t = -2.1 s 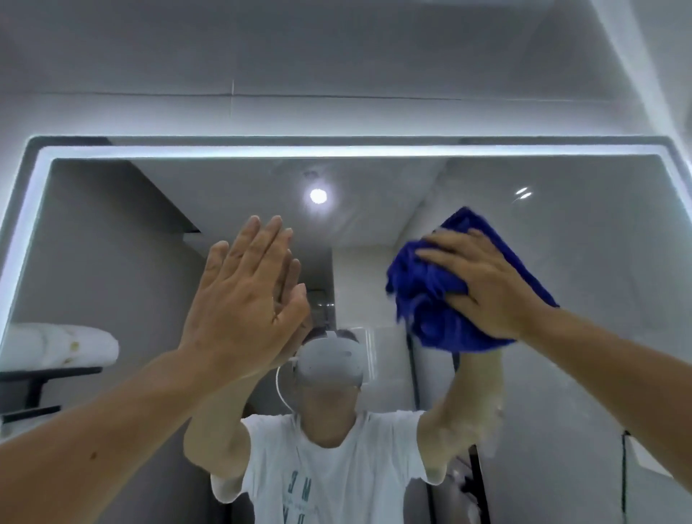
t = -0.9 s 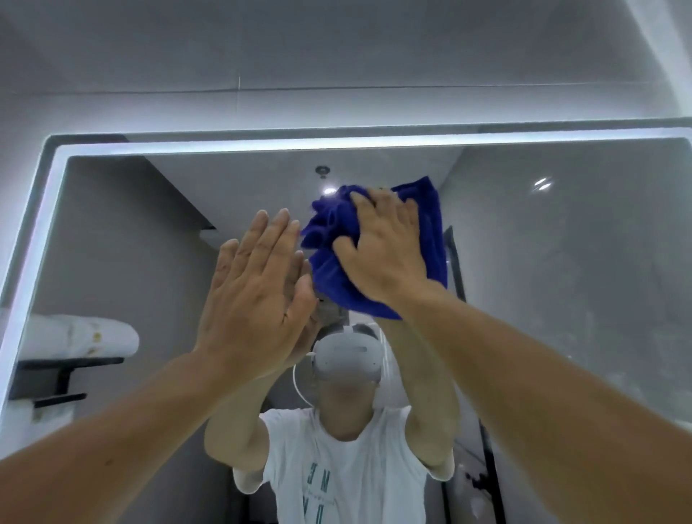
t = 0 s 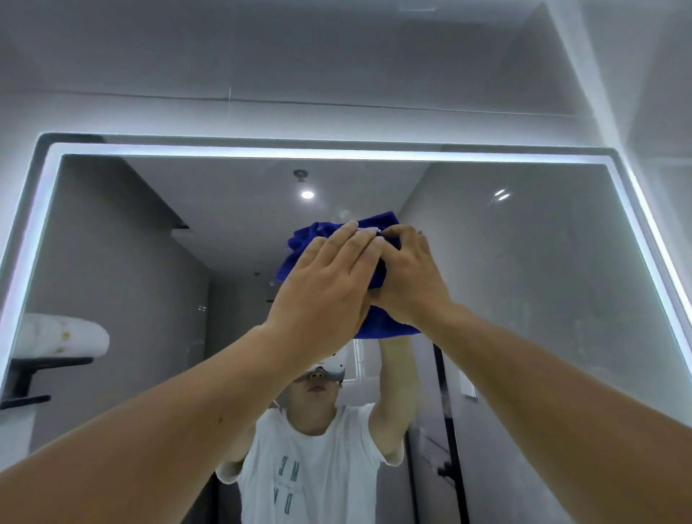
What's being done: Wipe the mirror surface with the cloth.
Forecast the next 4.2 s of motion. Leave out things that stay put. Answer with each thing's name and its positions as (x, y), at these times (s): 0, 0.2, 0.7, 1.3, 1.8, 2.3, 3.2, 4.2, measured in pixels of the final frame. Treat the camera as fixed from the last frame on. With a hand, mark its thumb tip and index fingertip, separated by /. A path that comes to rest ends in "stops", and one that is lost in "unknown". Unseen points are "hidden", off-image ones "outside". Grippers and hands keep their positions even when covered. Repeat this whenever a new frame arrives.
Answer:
blue cloth: (351, 272) (356, 277) (361, 277) (396, 268) (374, 193) (430, 327) (423, 304) (452, 428)
left hand: (362, 286)/(368, 248) (367, 282)/(353, 238) (398, 262)/(360, 246) (442, 266)/(419, 235) (411, 173)/(395, 158) (463, 336)/(460, 313) (461, 308)/(452, 286) (489, 448)/(489, 410)
right hand: (352, 284)/(365, 237) (373, 291)/(372, 232) (451, 257)/(449, 220) (482, 256)/(481, 227) (503, 248)/(504, 212) (521, 272)/(518, 239) (522, 286)/(521, 254) (528, 343)/(523, 303)

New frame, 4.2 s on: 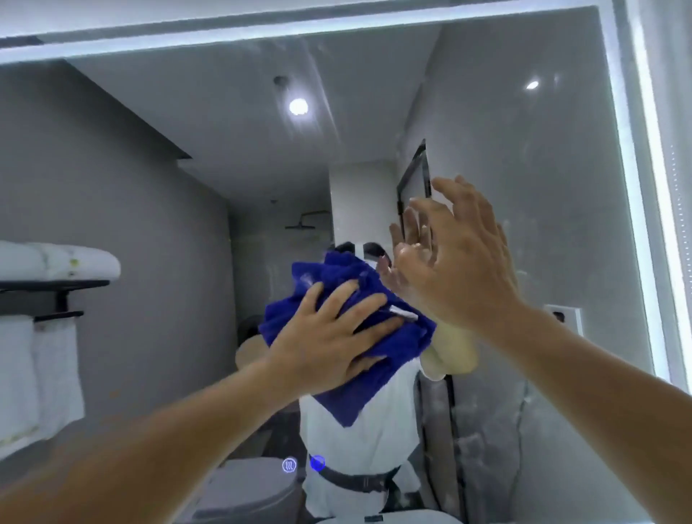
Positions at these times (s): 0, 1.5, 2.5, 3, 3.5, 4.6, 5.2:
blue cloth: (344, 331) (249, 362) (417, 439) outside (427, 424) outside outside
left hand: (376, 349)/(387, 315) (274, 335)/(251, 320) (458, 451)/(454, 412) outside (463, 443)/(465, 405) outside outside
right hand: (402, 244)/(412, 199) (370, 344)/(377, 301) (496, 381)/(504, 334) (504, 427)/(514, 378) (561, 405)/(574, 361) (397, 463)/(418, 413) (456, 472)/(470, 417)

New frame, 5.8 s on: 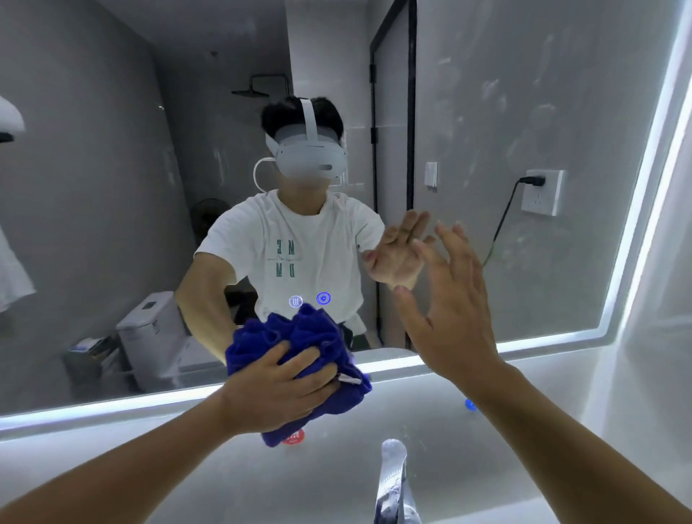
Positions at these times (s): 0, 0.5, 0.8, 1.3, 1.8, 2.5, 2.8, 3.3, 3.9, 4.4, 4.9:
blue cloth: (298, 370) (378, 341) (427, 240) (414, 215) outside (380, 29) outside outside (371, 38) outside outside
left hand: (304, 395)/(334, 376) (399, 362)/(416, 342) (461, 244)/(463, 220) (449, 213)/(444, 188) outside (424, 34)/outside outside outside (412, 18)/outside outside outside
right hand: (402, 284)/(420, 236) (480, 264)/(497, 222) (527, 235)/(539, 190) (509, 210)/(521, 159) (518, 145)/(537, 92) (535, 126)/(549, 69) (534, 86)/(544, 30) (518, 62)/outside (500, 10)/outside outside outside

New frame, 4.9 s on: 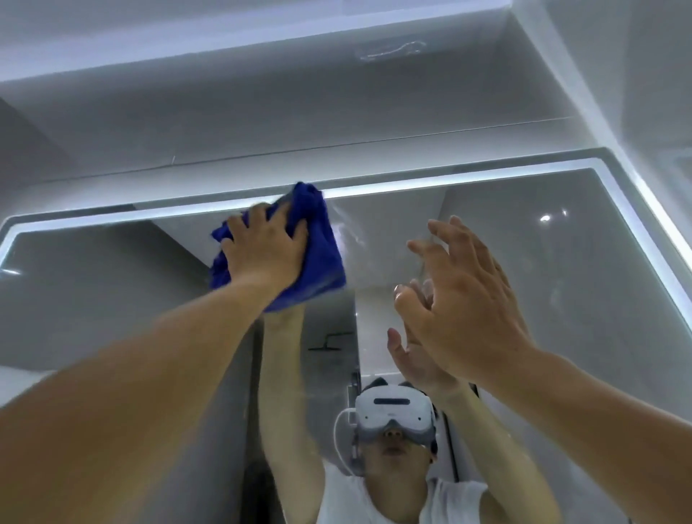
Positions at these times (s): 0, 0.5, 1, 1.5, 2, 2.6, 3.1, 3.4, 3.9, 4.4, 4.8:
blue cloth: (281, 251) (384, 292) (295, 227) (350, 265) (227, 279) (313, 228) (432, 452) (384, 252) (444, 326) (435, 317) (389, 210)
left hand: (297, 221)/(280, 213) (415, 277)/(404, 258) (305, 193)/(287, 194) (379, 246)/(374, 228) (238, 244)/(226, 245) (334, 204)/(313, 194) (478, 469)/(478, 423) (419, 233)/(410, 213) (481, 316)/(468, 291) (479, 322)/(473, 295) (413, 184)/(391, 179)
right hand: (398, 285)/(404, 240) (436, 281)/(437, 227) (444, 294)/(444, 237) (396, 285)/(402, 236) (395, 273)/(403, 224) (446, 279)/(448, 224) (527, 296)/(524, 240) (530, 292)/(529, 239) (536, 264)/(533, 220) (543, 235)/(544, 191) (539, 248)/(535, 200)

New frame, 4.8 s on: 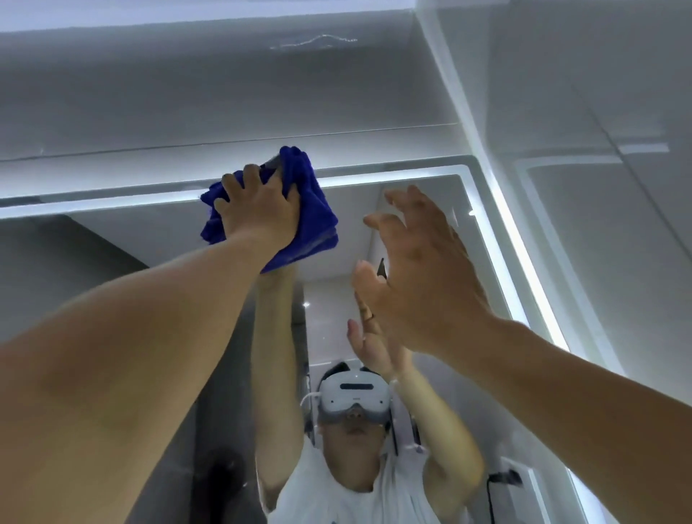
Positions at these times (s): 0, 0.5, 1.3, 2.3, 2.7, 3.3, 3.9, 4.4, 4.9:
blue cloth: (271, 211) (240, 320) (291, 493) outside (170, 312) (211, 502) (170, 260) (263, 448) (288, 303)
left hand: (291, 186)/(275, 180) (269, 315)/(273, 285) (335, 514)/(341, 453) outside (198, 300)/(196, 276) outside/(260, 474) (185, 242)/(176, 233) (297, 501)/(308, 453) (324, 272)/(306, 258)
right hand: (355, 257)/(360, 211) (316, 266)/(322, 219) (361, 296)/(369, 255) (339, 385)/(349, 334) (301, 394)/(319, 335) (263, 404)/(280, 346) (256, 398)/(271, 334) (268, 406)/(289, 338) (337, 408)/(347, 334)

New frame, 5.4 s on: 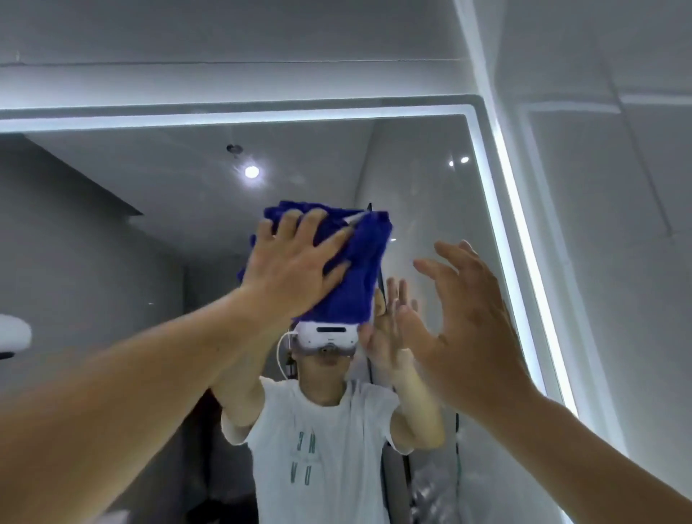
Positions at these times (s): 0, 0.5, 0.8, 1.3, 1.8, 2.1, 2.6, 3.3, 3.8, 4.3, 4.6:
blue cloth: (319, 263) (342, 367) (373, 500) (341, 269) outside (373, 509) (320, 478) (270, 374) (313, 468) (350, 317) (405, 341)
left hand: (341, 260)/(335, 226) (375, 373)/(365, 336) outside/(405, 484) (373, 269)/(353, 244) outside outside/(411, 496) (351, 477)/(336, 439) (293, 370)/(281, 339) (341, 471)/(330, 432) (381, 319)/(368, 282) (434, 345)/(417, 315)
right hand: (402, 307)/(409, 260) (441, 342)/(447, 306) (459, 397)/(467, 355) (475, 399)/(488, 362) (510, 451)/(526, 403) (533, 454)/(546, 403) (471, 461)/(484, 408) (413, 475)/(423, 422) (408, 503)/(419, 438) (496, 488)/(509, 441) (543, 481)/(553, 437)

